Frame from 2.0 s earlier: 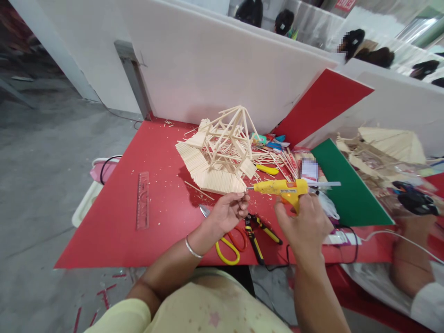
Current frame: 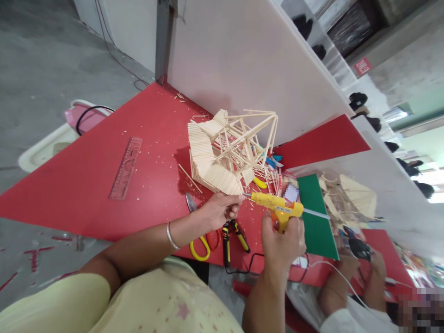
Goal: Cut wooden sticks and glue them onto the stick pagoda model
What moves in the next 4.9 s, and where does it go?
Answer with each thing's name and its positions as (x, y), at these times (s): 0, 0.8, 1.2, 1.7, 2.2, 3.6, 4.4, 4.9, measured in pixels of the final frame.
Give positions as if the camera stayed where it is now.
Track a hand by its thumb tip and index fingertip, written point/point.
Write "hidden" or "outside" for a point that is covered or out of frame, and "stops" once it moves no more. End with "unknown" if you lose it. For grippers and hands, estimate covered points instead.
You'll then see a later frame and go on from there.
left hand: (246, 198)/(239, 203) (244, 198)/(239, 202) (237, 195)/(238, 198) (237, 199)/(238, 201) (237, 199)/(237, 200) (243, 201)/(240, 204) stops

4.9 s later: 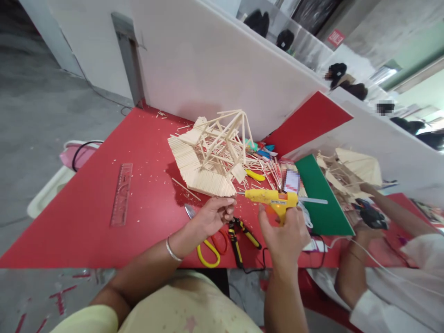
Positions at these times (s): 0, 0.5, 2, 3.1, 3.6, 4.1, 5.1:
yellow hot glue gun: (275, 199) (277, 203) (267, 218) stops
left hand: (233, 202)/(233, 203) (237, 205)/(236, 201) (238, 205)/(234, 212) (236, 203)/(231, 205) (239, 205)/(234, 208) (241, 218)/(234, 221) (235, 224)/(227, 227)
right hand: (263, 208)/(278, 217) (261, 213)/(279, 219) (243, 189)/(244, 190) (244, 187)/(243, 189) (245, 199)/(241, 193) (246, 224)/(241, 217) (239, 230)/(234, 228)

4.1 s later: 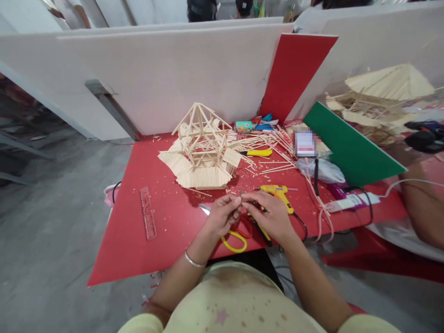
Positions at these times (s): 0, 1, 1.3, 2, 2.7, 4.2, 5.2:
yellow hot glue gun: (277, 192) (277, 192) (277, 192) (277, 192) (275, 191) (260, 189) (253, 189)
short wooden stick piece: (241, 201) (233, 208) (233, 202) (233, 199) (233, 198) hidden hidden
left hand: (240, 199)/(238, 204) (231, 206)/(229, 212) (226, 197)/(227, 208) (232, 197)/(231, 203) (235, 199)/(233, 202) (243, 205)/(238, 201) (241, 203)/(242, 206)
right hand: (247, 203)/(241, 198) (239, 211)/(234, 210) (240, 208)/(237, 206) (240, 204)/(236, 200) (279, 198)/(285, 192) (251, 204)/(251, 198) (244, 201)/(247, 196)

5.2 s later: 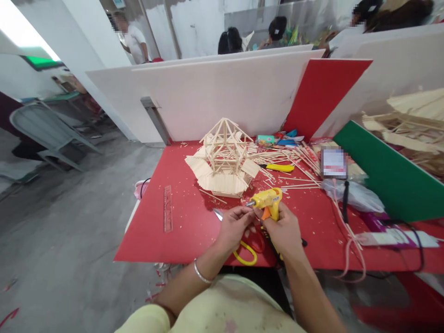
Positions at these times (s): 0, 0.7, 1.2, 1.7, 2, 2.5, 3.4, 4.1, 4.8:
yellow hot glue gun: (269, 199) (302, 177) (285, 175) stops
left hand: (256, 211)/(256, 215) (246, 203)/(245, 206) (247, 198)/(248, 202) stops
right hand: (258, 211)/(262, 207) (286, 192)/(308, 192) (286, 191)/(300, 180) (285, 190)/(298, 181) (284, 191)/(297, 180) (284, 191)/(297, 184) (284, 191)/(296, 183) (284, 191)/(297, 185) (284, 191)/(296, 178)

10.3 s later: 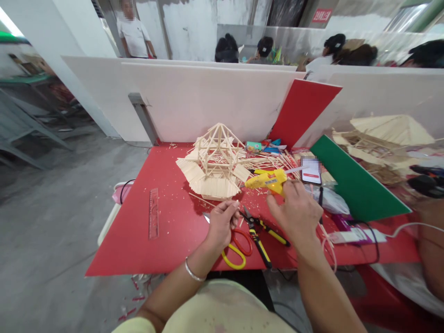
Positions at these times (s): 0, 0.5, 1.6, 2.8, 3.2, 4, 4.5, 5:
yellow hot glue gun: (271, 180) (288, 208) stops
short wooden stick piece: (238, 203) (241, 204) (244, 204) (239, 191) stops
left hand: (238, 202)/(237, 206) (242, 205)/(240, 208) (243, 208)/(247, 209) (235, 205)/(238, 207) stops
right hand: (274, 193)/(283, 185) (285, 210)/(290, 212) (249, 211)/(246, 205) (243, 196)/(241, 195) (242, 195)/(241, 196) (243, 196)/(242, 196) (242, 199)/(241, 193) (243, 196)/(242, 191)

